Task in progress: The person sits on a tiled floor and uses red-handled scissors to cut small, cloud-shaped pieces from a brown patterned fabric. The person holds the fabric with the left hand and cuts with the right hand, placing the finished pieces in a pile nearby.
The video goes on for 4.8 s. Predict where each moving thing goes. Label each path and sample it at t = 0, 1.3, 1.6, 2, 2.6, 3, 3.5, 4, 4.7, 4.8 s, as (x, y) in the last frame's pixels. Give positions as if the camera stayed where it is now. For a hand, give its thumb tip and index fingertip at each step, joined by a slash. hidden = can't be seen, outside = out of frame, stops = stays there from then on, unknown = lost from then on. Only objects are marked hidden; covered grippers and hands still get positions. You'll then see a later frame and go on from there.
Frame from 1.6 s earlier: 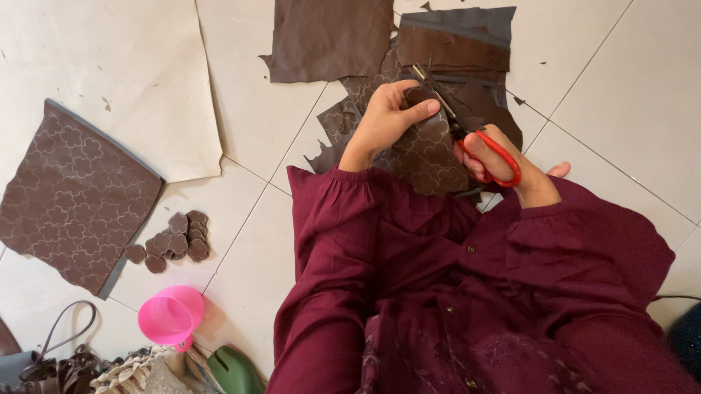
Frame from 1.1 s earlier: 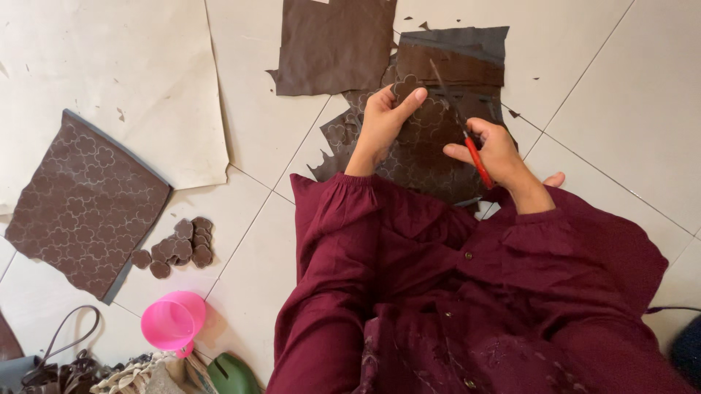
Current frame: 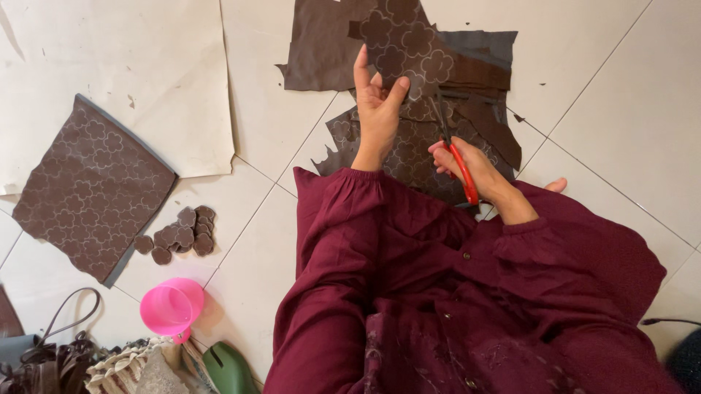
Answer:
brown flower-patterned fabric piece: (407, 53) (428, 66) (428, 69) (427, 70) (423, 69) (429, 71) (428, 70) (437, 79) stops
left hand: (410, 76)/(366, 35) (441, 95)/(396, 38) (440, 94)/(394, 40) (436, 97)/(392, 46) (434, 97)/(394, 42) (435, 103)/(397, 43) (432, 101)/(398, 44) (434, 102)/(400, 50) (439, 108)/(414, 55) (440, 107)/(413, 55)
right hand: (424, 141)/(421, 145) (447, 132)/(437, 158) (446, 132)/(441, 160) (446, 134)/(446, 161) (444, 135)/(452, 161) (447, 140)/(450, 162) (450, 140)/(455, 165) (456, 142)/(447, 166) (457, 137)/(448, 165) (456, 136)/(449, 166)

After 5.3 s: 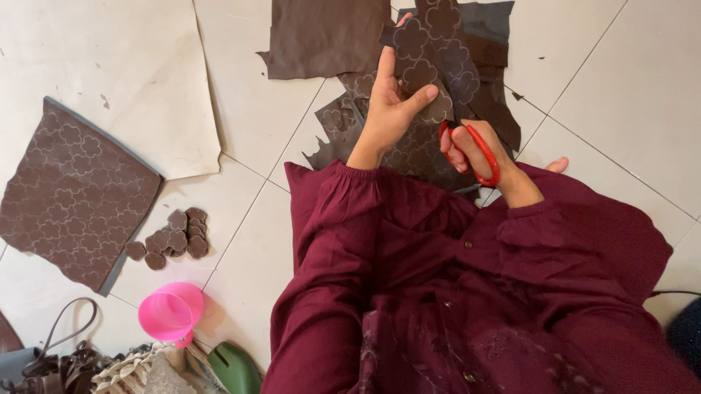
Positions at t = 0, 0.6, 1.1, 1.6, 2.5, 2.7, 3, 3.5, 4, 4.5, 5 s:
brown flower-patterned fabric piece: (423, 74) (425, 78) (418, 90) (426, 91) (429, 94) (431, 94) (431, 95) (432, 96) (430, 98) (427, 108) (423, 111)
long brown flower-patterned fabric strip: (452, 49) (457, 54) (440, 52) (447, 56) (449, 58) (450, 58) (451, 58) (452, 59) (450, 60) (449, 65) (443, 60)
left hand: (434, 90)/(408, 36) (441, 96)/(414, 26) (411, 61)/(411, 53) (420, 70)/(408, 32) (427, 72)/(415, 35) (428, 72)/(415, 35) (430, 74)/(417, 37) (428, 77)/(418, 40) (426, 78)/(416, 42) stops
right hand: (451, 119)/(438, 146) (453, 119)/(438, 146) (435, 126)/(435, 146) (445, 124)/(437, 150) (448, 123)/(437, 149) (446, 125)/(440, 150) (450, 126)/(433, 148) (446, 125)/(438, 149) (444, 123)/(446, 149) (443, 127)/(456, 158) (441, 128)/(460, 151)

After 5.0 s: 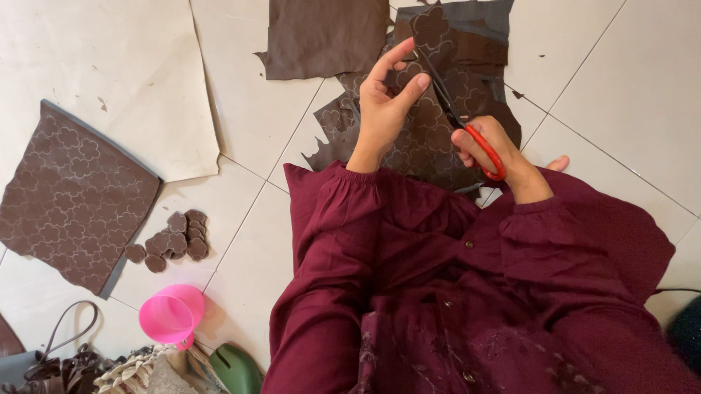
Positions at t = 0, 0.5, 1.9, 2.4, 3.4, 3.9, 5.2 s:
red-handled scissors: (458, 123) (457, 122) (458, 123) (458, 124) (481, 96) (519, 85) (459, 117)
brown flower-patterned fabric piece: (422, 109) (421, 113) (422, 118) (418, 119) (418, 96) (441, 89) (400, 78)
long brown flower-patterned fabric strip: (441, 58) (435, 50) (414, 42) (402, 41) (379, 39) stops
left hand: (425, 80)/(411, 42) (426, 85)/(414, 45) (430, 91)/(407, 32) (428, 92)/(408, 34) (407, 71)/(399, 62) (429, 106)/(426, 38) (434, 83)/(427, 73)
right hand: (440, 127)/(459, 150) (450, 124)/(460, 152) (456, 126)/(457, 154) (466, 124)/(456, 158) (450, 123)/(460, 109) (481, 103)/(488, 93) (444, 128)/(436, 126)

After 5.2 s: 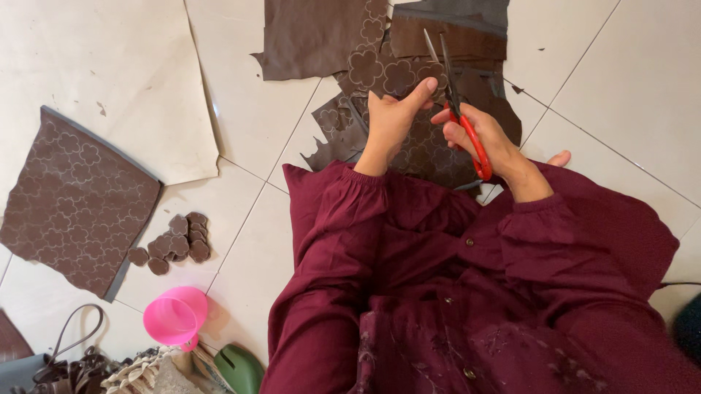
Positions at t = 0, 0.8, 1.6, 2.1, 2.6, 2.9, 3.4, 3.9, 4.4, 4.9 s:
red-handled scissors: (458, 113) (458, 112) (458, 109) (460, 108) (497, 83) (510, 78) (523, 77) (460, 110) stops
brown flower-patterned fabric piece: (398, 74) (398, 74) (398, 74) (397, 74) (415, 78) (409, 88) (454, 81) (380, 63) (396, 67) (401, 69)
left hand: (431, 79)/(424, 68) (430, 81)/(420, 70) (430, 82)/(422, 72) (431, 82)/(424, 75) (422, 115)/(434, 91) (422, 141)/(445, 107) (433, 101)/(433, 61) (414, 73)/(415, 70) (432, 81)/(434, 81) (435, 83)/(437, 86)
right hand: (443, 124)/(435, 122) (451, 116)/(437, 127) (460, 112)/(443, 136) (458, 113)/(450, 140) (465, 100)/(467, 92) (473, 99)/(478, 85) (482, 96)/(490, 87) (440, 124)/(446, 117) (441, 124)/(438, 123) (460, 120)/(441, 128)

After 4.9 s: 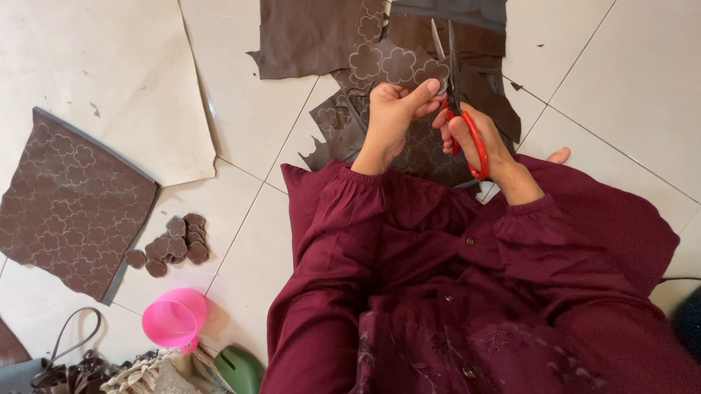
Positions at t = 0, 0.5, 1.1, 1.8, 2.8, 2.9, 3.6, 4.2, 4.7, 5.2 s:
red-handled scissors: (456, 106) (457, 107) (459, 108) (463, 102) (462, 112) (460, 112) (460, 107) (457, 103) (440, 120) (444, 115)
brown flower-patterned fabric piece: (399, 67) (394, 62) (395, 52) (393, 52) (414, 66) (416, 67) (419, 71) (396, 59) (403, 63) (420, 71)
left hand: (433, 81)/(435, 84) (428, 80)/(428, 86) (422, 84)/(418, 83) (423, 76)/(409, 75) (420, 76)/(405, 91) (423, 77)/(406, 92) (427, 76)/(416, 83) (402, 68)/(399, 64) (409, 71)/(407, 66) (426, 81)/(421, 78)
right hand: (458, 118)/(439, 126) (457, 116)/(447, 134) (453, 116)/(454, 137) (451, 118)/(438, 114) (445, 126)/(444, 119) (443, 126)/(444, 121) (455, 115)/(434, 124) (451, 110)/(428, 113) (429, 132)/(412, 128) (442, 120)/(417, 125)

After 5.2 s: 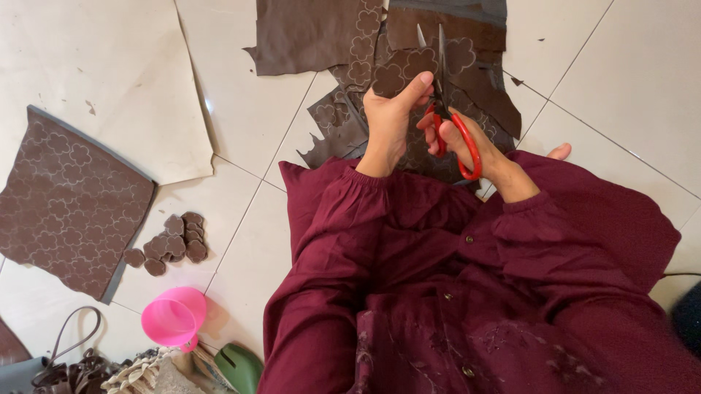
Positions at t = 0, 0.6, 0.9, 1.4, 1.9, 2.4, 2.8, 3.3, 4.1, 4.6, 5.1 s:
red-handled scissors: (444, 111) (443, 111) (443, 110) (445, 110) (445, 107) (445, 106) (444, 107) (445, 106) (490, 85) (453, 100) (443, 110)
brown flower-patterned fabric piece: (418, 66) (417, 67) (417, 65) (420, 65) (417, 63) (413, 63) (398, 74) (397, 74) (429, 89) (403, 51) (426, 65)
left hand: (425, 76)/(420, 73) (423, 77)/(418, 73) (423, 77)/(419, 71) (424, 79)/(421, 75) (422, 77)/(419, 74) (420, 76)/(416, 71) (416, 77)/(413, 72) (415, 77)/(412, 73) (431, 88)/(439, 90) (402, 63)/(400, 53) (423, 77)/(411, 55)
right hand: (441, 116)/(416, 122) (453, 116)/(426, 135) (452, 115)/(427, 132) (449, 118)/(428, 131) (450, 119)/(432, 134) (453, 113)/(441, 138) (455, 110)/(444, 144) (450, 106)/(449, 147) (458, 101)/(466, 107) (437, 100)/(422, 110) (438, 121)/(416, 123)

